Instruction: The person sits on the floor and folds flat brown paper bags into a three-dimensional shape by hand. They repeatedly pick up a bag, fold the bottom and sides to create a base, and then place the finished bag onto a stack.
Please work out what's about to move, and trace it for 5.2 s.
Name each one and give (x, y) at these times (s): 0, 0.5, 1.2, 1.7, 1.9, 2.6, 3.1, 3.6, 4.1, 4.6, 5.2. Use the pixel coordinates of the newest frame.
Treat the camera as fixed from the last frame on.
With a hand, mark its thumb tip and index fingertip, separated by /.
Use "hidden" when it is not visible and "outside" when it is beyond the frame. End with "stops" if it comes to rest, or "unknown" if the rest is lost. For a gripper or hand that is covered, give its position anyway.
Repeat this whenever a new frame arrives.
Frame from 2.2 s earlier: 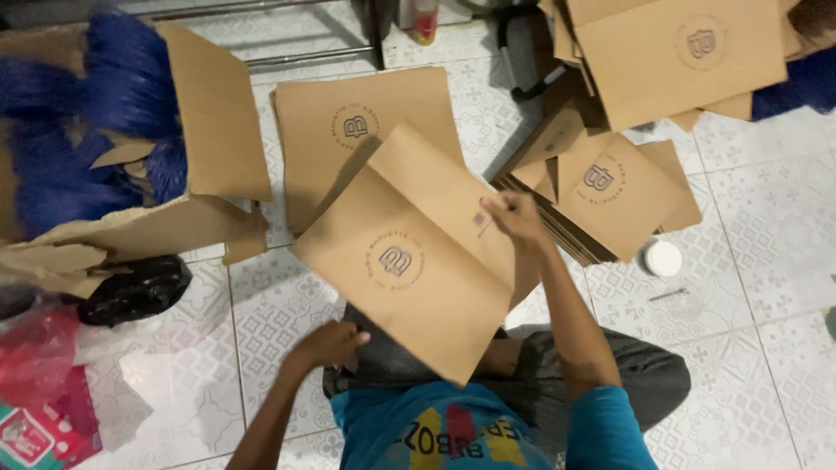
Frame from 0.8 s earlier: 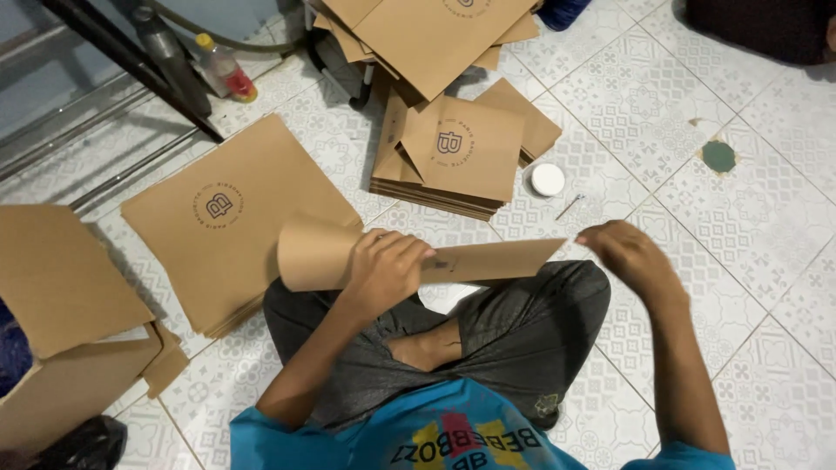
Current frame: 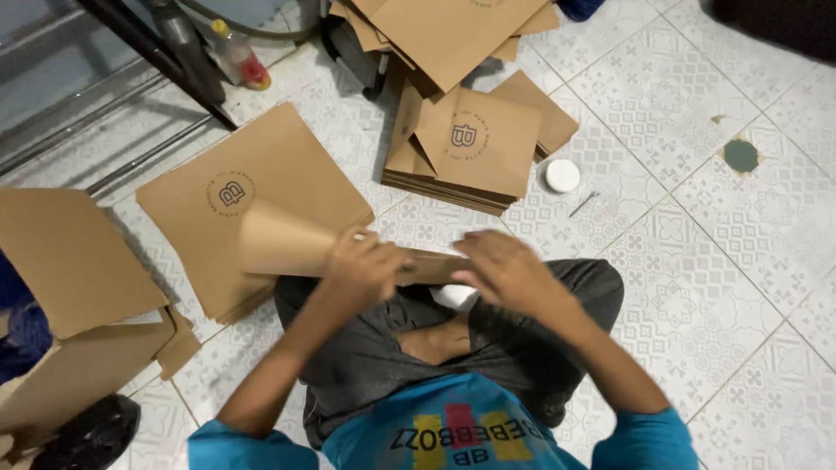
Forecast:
brown paper bag with logo: (398, 261) (427, 248) (453, 211) (451, 218) (455, 206) (361, 195) (273, 151) (281, 170) (276, 168) (275, 167) (273, 159)
left hand: (402, 262)/(404, 261) (358, 239)/(359, 238) (390, 262)/(400, 243) (405, 248)/(413, 227) (393, 232)/(385, 210) (307, 221)/(300, 222) (251, 190)/(238, 184) (287, 205)/(278, 193) (295, 253)/(266, 204) (284, 257)/(273, 255) (282, 250)/(280, 249)
right hand: (455, 270)/(453, 248) (500, 256)/(487, 251) (544, 215)/(550, 205) (491, 223)/(515, 182) (502, 214)/(519, 182) (402, 188)/(407, 174) (315, 148)/(326, 123) (299, 195)/(289, 171) (327, 240)/(314, 211) (334, 202)/(336, 184) (302, 231)/(290, 219)

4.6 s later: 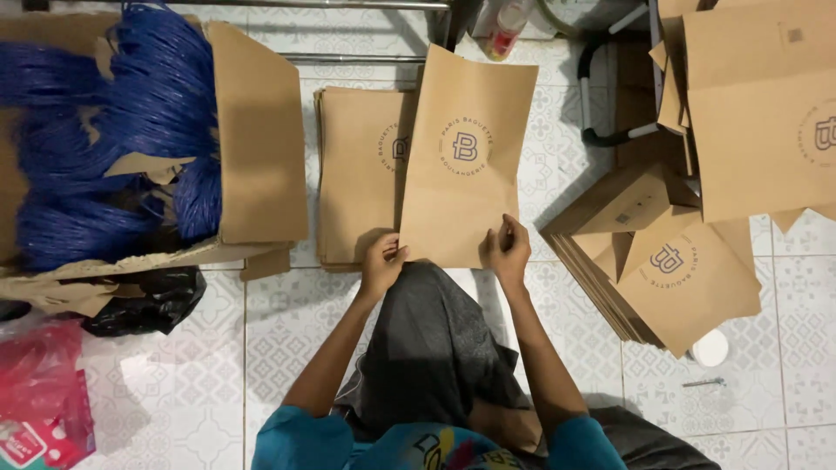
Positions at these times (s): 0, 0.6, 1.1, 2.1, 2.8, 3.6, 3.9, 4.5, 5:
brown paper bag with logo: (464, 159) (471, 155) (465, 161) (480, 167) (487, 171) stops
left hand: (412, 248)/(399, 234) (412, 238)/(409, 234) (414, 238)/(412, 234) (433, 138)/(434, 127) (449, 123)/(449, 113) (451, 121)/(454, 118) (450, 125)/(453, 118) (453, 118)/(455, 112) (458, 116)/(456, 121)
right hand: (492, 231)/(506, 216) (449, 242)/(447, 223) (423, 238)/(425, 208) (420, 215)/(432, 185) (431, 217)/(441, 187) (462, 134)/(470, 101) (469, 103)/(491, 78) (467, 102)/(484, 83) (448, 182)/(460, 157)

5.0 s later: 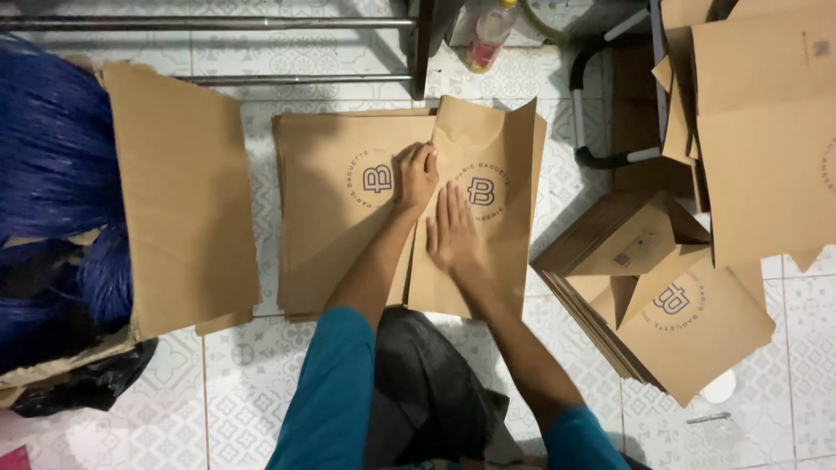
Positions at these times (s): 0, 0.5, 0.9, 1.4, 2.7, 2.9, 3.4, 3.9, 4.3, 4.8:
brown paper bag with logo: (473, 209) (480, 212) (447, 202) (426, 206) (496, 242) (637, 338) outside outside outside outside
left hand: (436, 148)/(433, 153) (437, 156)/(433, 149) (398, 217)/(397, 193) (372, 215)/(373, 194) (430, 224)/(430, 198) (474, 334)/(470, 317) outside outside outside outside
right hand: (428, 219)/(441, 190) (416, 283)/(429, 251) (422, 246)/(434, 217) (426, 174)/(452, 146) (547, 342)/(545, 336) (675, 440)/(654, 438) outside outside outside outside

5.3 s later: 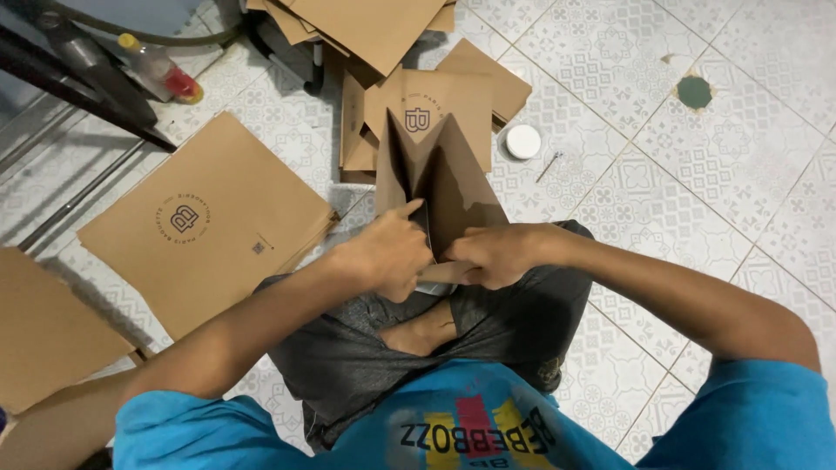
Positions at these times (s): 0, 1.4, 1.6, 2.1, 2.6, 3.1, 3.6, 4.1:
brown paper bag with logo: (438, 202) (430, 187) (432, 185) (432, 184) (430, 194) (440, 185) (439, 178) (428, 182)
left hand: (412, 280)/(404, 268) (423, 265)/(421, 256) (427, 268)/(422, 263) (444, 265)/(443, 264) (449, 279)/(430, 241) (420, 247)/(423, 233) (420, 240)/(421, 244) (426, 242)/(415, 244)
right hand: (457, 278)/(468, 274) (467, 259)/(469, 250) (467, 261)/(468, 256) (452, 268)/(452, 264) (493, 261)/(488, 256) (435, 258)/(439, 236) (424, 249)/(422, 241) (462, 259)/(459, 248)

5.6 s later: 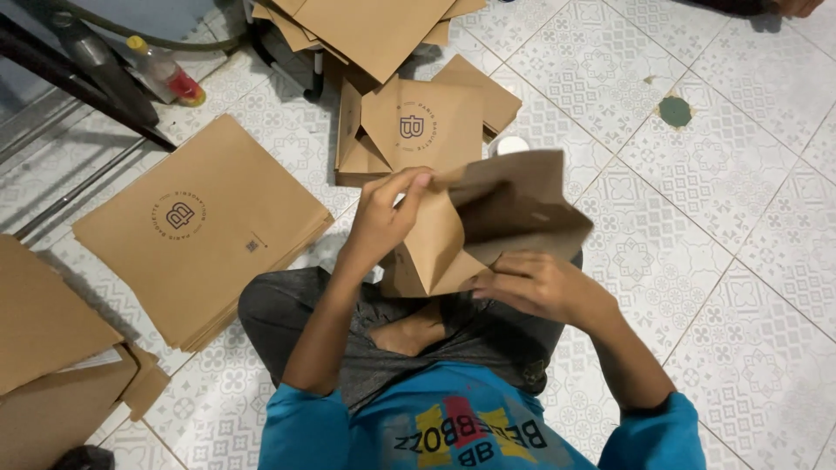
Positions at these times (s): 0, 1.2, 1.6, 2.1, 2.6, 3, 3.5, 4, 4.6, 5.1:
brown paper bag with logo: (483, 225) (474, 183) (482, 185) (477, 189) (509, 211) (496, 204) (450, 200) (425, 209) (402, 208) (409, 205)
left hand: (427, 178)/(437, 173) (448, 238)/(448, 227) (450, 237)/(451, 238) (441, 244)/(437, 242) (457, 280)/(435, 218) (410, 241)/(421, 238) (464, 294)/(446, 236) (405, 274)/(385, 261) (378, 249)/(377, 221) (399, 279)/(392, 259)
right hand: (479, 292)/(486, 291) (468, 246)/(464, 234) (466, 241)/(462, 235) (472, 248)/(495, 253) (512, 283)/(538, 282) (553, 286)/(558, 237) (459, 250)/(455, 248) (430, 274)/(447, 274) (442, 240)/(439, 213) (442, 273)/(446, 261)

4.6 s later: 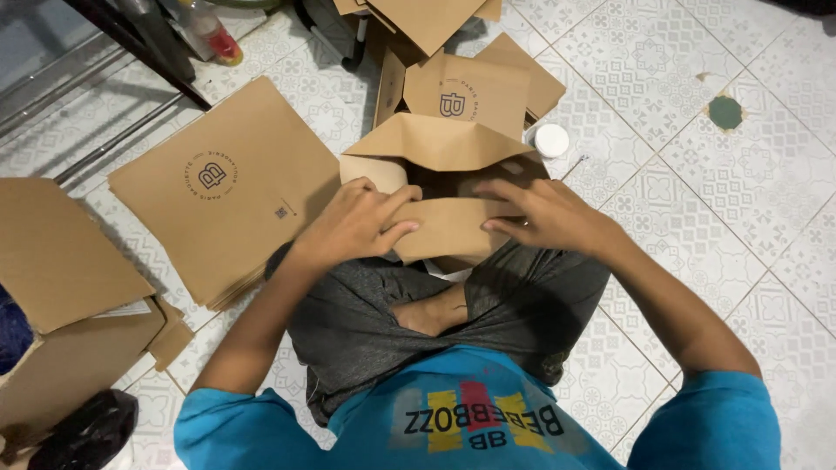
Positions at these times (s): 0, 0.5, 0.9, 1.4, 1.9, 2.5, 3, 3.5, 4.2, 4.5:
brown paper bag with logo: (444, 187) (450, 185) (446, 183) (453, 185) (462, 187) (470, 170) (464, 162) (461, 157) (494, 208) (491, 202)
left hand: (416, 226)/(417, 198) (432, 259)/(427, 238) (428, 255)/(422, 247) (430, 259)/(428, 256) (441, 269)/(440, 265) (417, 212)/(434, 207) (430, 222)/(438, 222) (436, 221)/(425, 222) (422, 234)/(424, 249) (420, 160)/(423, 182)
right hand: (483, 223)/(481, 196) (477, 257)/(482, 246) (470, 257)/(473, 246) (475, 258)/(474, 251) (465, 264)/(453, 256) (516, 232)/(503, 217) (444, 235)/(444, 222) (463, 239)/(461, 231) (473, 256)/(484, 240) (555, 273)/(548, 238)

